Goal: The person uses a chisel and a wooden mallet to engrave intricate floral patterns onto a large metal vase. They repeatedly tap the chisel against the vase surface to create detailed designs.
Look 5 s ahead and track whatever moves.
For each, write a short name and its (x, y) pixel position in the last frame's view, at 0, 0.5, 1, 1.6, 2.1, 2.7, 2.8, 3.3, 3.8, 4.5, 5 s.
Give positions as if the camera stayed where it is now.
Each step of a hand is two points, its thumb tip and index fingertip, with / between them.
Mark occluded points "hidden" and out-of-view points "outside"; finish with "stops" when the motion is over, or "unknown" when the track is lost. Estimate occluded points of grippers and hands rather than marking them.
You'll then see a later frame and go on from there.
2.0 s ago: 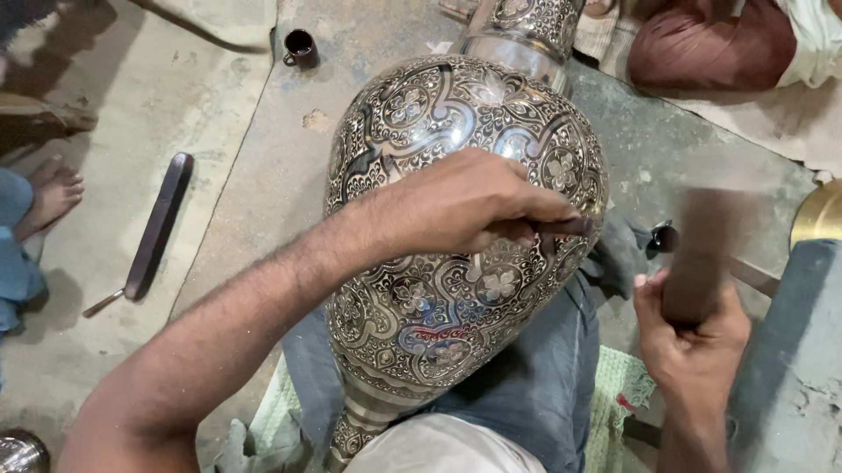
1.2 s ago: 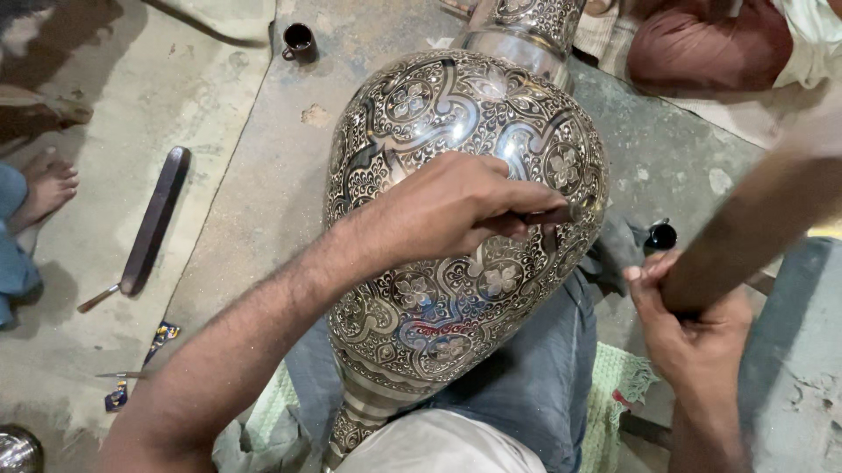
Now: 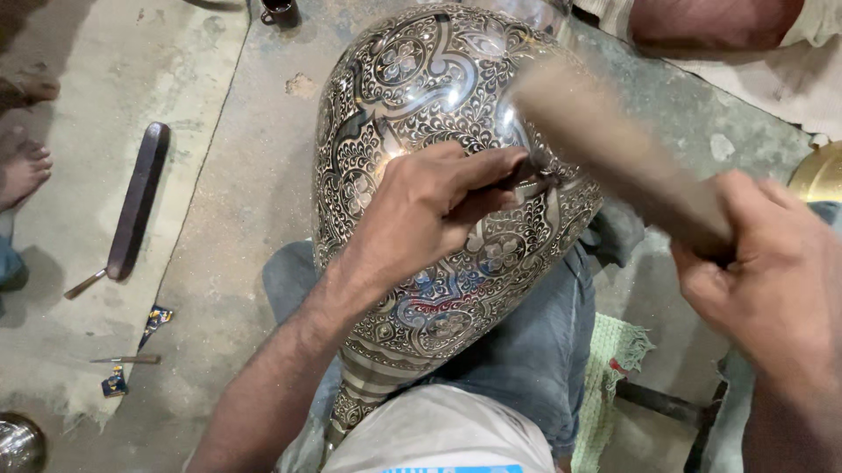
small steel chisel: (521, 172) (472, 160) (489, 187) (481, 192) (462, 189) (461, 204) (469, 197) (449, 219) (437, 239) (420, 265) (426, 240)
wooden mallet stick: (621, 158) (696, 128) (590, 190) (574, 191) (695, 210) (566, 193) (607, 169) (540, 205) (517, 233) (602, 229) (634, 207)
left hand: (505, 197)/(525, 169) (465, 185)/(471, 135) (458, 208)/(485, 173) (456, 213)/(474, 183) (462, 212)/(460, 172) (462, 221)/(464, 188) (459, 221)/(465, 191) (448, 231)/(451, 202) (440, 248)/(435, 229) (426, 282)/(425, 266) (424, 261)/(425, 231)
right hand: (680, 226)/(692, 202) (639, 222)/(673, 169) (641, 266)/(655, 191) (623, 259)/(628, 214) (633, 227)/(646, 223) (629, 234)/(639, 216) (619, 224)/(632, 207) (596, 240)/(604, 218) (575, 256)/(576, 239) (579, 270)/(592, 255) (581, 265)/(590, 244)

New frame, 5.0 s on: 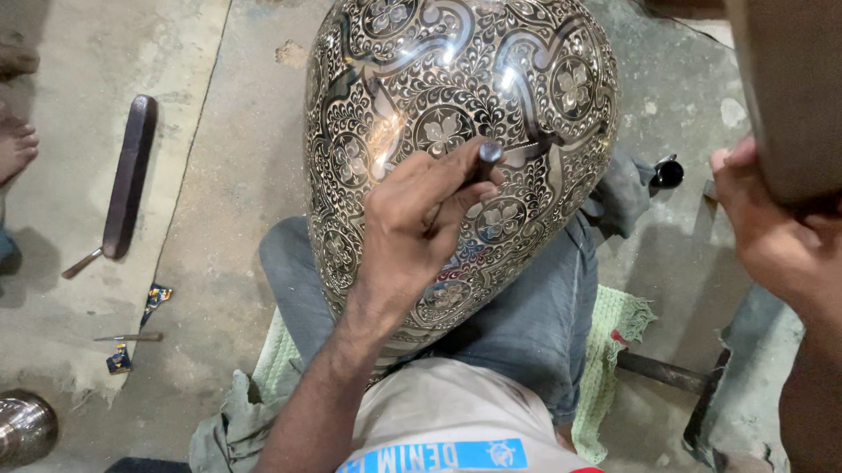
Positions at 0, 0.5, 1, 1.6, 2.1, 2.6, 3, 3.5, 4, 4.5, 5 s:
large engraved metal vase: (451, 158) (451, 158) (484, 149) (485, 131) (480, 135) (462, 140) stops
small steel chisel: (484, 162) (480, 194) (583, 45) (590, 64) (643, 64) (629, 74) (631, 78) (626, 93) (628, 105) (618, 119) (616, 130)
wooden mallet stick: (793, 92) (571, 172) (719, 264) (830, 142) (810, 92) (785, 63) (685, 96) (793, 112) (778, 130) (667, 150) (710, 180)
left hand: (479, 192)/(485, 146) (478, 193)/(488, 181) (561, 101)/(593, 4) (575, 86)/(610, 15) (608, 92)/(672, 27) (590, 97)/(639, 53) (599, 103)/(641, 64) (588, 102)/(640, 73) (600, 117)/(662, 89) (579, 134)/(639, 105) (581, 137)/(630, 124)
right hand: (693, 187)/(711, 155) (688, 199)/(705, 175) (611, 259)/(634, 255) (753, 233)/(751, 207) (727, 226)/(749, 182) (702, 182)/(720, 163) (659, 211)/(681, 172) (660, 206)/(675, 205) (652, 205)/(672, 209) (616, 230)/(642, 225) (603, 247)/(622, 250)

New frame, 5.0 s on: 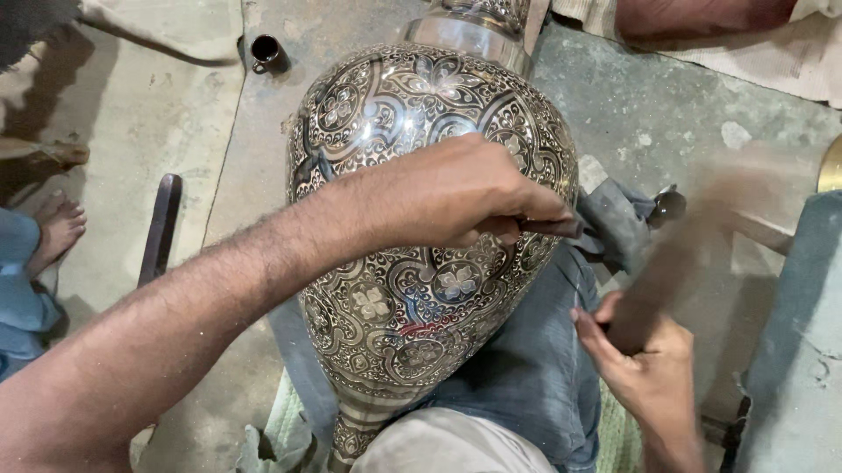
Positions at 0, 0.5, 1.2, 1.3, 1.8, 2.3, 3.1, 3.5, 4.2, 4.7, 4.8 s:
large engraved metal vase: (428, 230) (428, 230) (428, 230) (428, 230) (428, 230) (428, 230) (424, 233) (420, 233) (410, 230) stops
small steel chisel: (553, 227) (548, 238) (495, 198) (491, 198) (494, 202) (514, 207) (540, 250) (533, 274) (524, 277) stops
wooden mallet stick: (678, 256) (728, 296) (729, 176) (629, 180) (662, 179) (587, 196) (695, 282) (655, 317) (690, 357) (642, 324) (598, 301)
left hand: (522, 234)/(565, 223) (519, 241)/(558, 233) (474, 220)/(493, 174) (480, 220)/(493, 177) (482, 229)/(488, 183) (487, 230)/(510, 199) (508, 258)/(545, 250) (508, 272)/(521, 266) (494, 272)/(515, 271) stops
right hand: (579, 321)/(598, 324) (587, 309)/(616, 312) (678, 285)/(701, 242) (675, 280)/(693, 239) (648, 294)/(664, 266) (621, 311)/(638, 269) (564, 323)/(586, 323) (552, 327)/(575, 333) (548, 334)/(563, 331) (537, 331)/(558, 331) (541, 326)/(563, 330)

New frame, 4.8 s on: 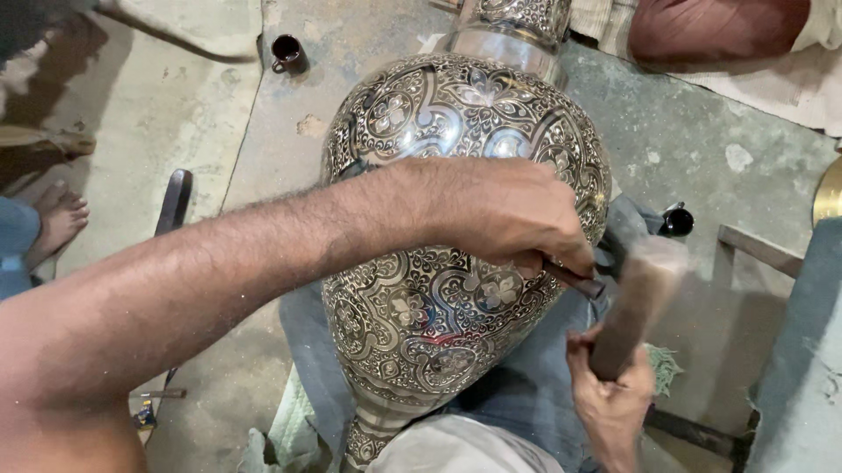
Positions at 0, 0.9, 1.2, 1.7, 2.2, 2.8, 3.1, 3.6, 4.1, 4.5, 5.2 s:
small steel chisel: (576, 280) (575, 257) (572, 255) (562, 246) (554, 234) (539, 227) (492, 207) (527, 218) (533, 228) (512, 232) (505, 225)
wooden mallet stick: (635, 309) (740, 336) (693, 288) (645, 269) (759, 257) (711, 195) (772, 247) (755, 199) (635, 217) (634, 220) (635, 185)
left hand: (545, 278)/(568, 278) (536, 257)/(578, 252) (536, 251)/(575, 250) (521, 255)/(567, 235) (533, 260)/(561, 223) (504, 249)/(534, 215) (487, 234)/(486, 185) (512, 238)/(539, 199) (515, 242)/(547, 219) (507, 248)/(520, 222) (494, 260)/(492, 219)
right hand: (577, 331)/(599, 336) (620, 327)/(645, 327) (620, 321)/(654, 319) (642, 315)/(656, 301) (646, 300)/(665, 276) (653, 305)/(683, 241) (693, 291)/(727, 238) (698, 298)/(722, 265) (689, 286)/(699, 255) (700, 276)/(713, 266) (713, 261)/(723, 248)

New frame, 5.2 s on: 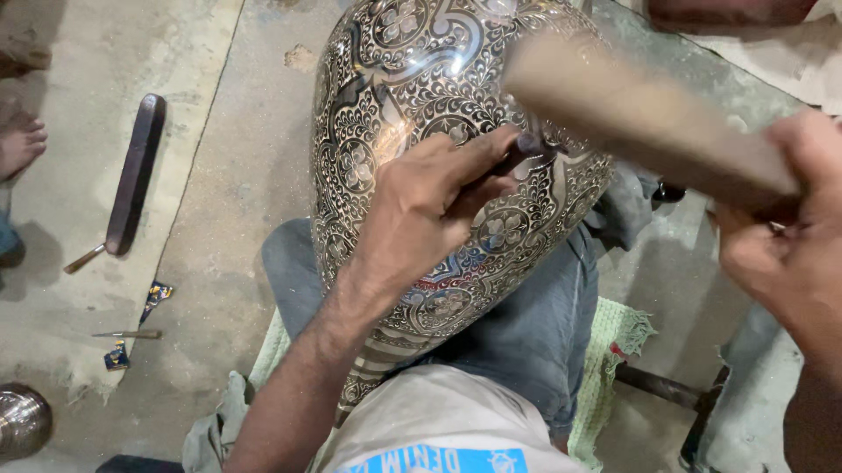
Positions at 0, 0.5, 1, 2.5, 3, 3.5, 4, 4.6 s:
large engraved metal vase: (458, 164) (458, 164) (458, 164) (458, 164) (458, 164) (458, 164) (470, 189) (498, 181)
small steel chisel: (518, 151) (489, 161) (501, 154) (492, 177) (495, 185) (497, 193) (325, 140) (603, 108)
wooden mallet stick: (651, 125) (823, 90) (808, 147) (636, 110) (575, 184) (592, 163) (745, 205) (722, 248)
left hand: (503, 190)/(505, 143) (498, 187)/(496, 139) (479, 194)/(490, 147) (495, 205)/(495, 168) (475, 210)/(501, 190) (496, 220)/(490, 188) (377, 151)/(364, 131) (586, 133)/(614, 74)
right hand: (723, 207)/(736, 192) (752, 142)/(754, 147) (734, 168)/(744, 162) (702, 200)/(712, 173) (701, 204)/(716, 180) (705, 211)/(723, 193) (658, 247)/(676, 248) (651, 300)/(675, 257)

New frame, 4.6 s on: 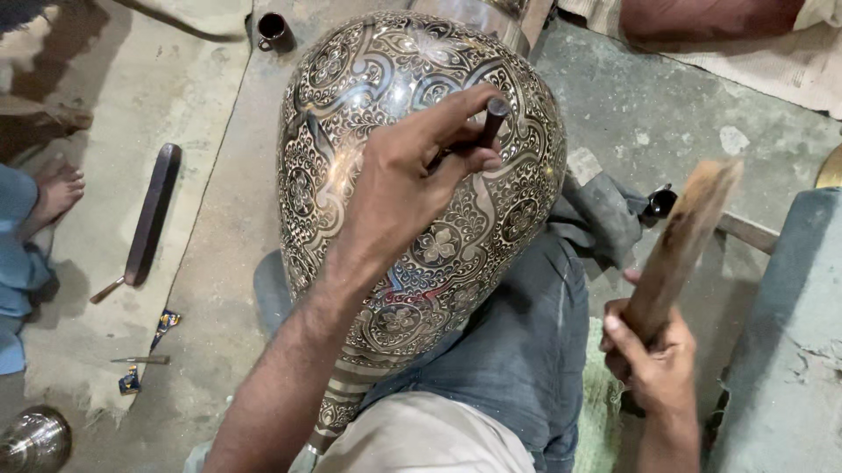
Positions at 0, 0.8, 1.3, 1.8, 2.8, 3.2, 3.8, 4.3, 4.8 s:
small steel chisel: (492, 121) (494, 123) (488, 135) (480, 155) (471, 174) (490, 173) (517, 173) (539, 172) (453, 131)
wooden mallet stick: (674, 256) (639, 102) (583, 112) (573, 144) (545, 156) (524, 162) (537, 174) (694, 162) (643, 170)
left hand: (484, 146)/(492, 89) (475, 150)/(488, 119) (475, 163)/(487, 116) (488, 171)/(481, 130) (486, 182)/(478, 162) (476, 187)/(474, 165) (478, 187)/(471, 164) (512, 188)/(542, 149) (471, 166)/(475, 133)
right hand: (606, 314)/(631, 269) (688, 207)/(701, 109) (670, 197)/(673, 100) (673, 215)/(651, 124) (656, 201)/(639, 124) (647, 203)/(630, 132) (659, 221)/(641, 157) (680, 233)/(705, 198) (669, 249)/(686, 208)

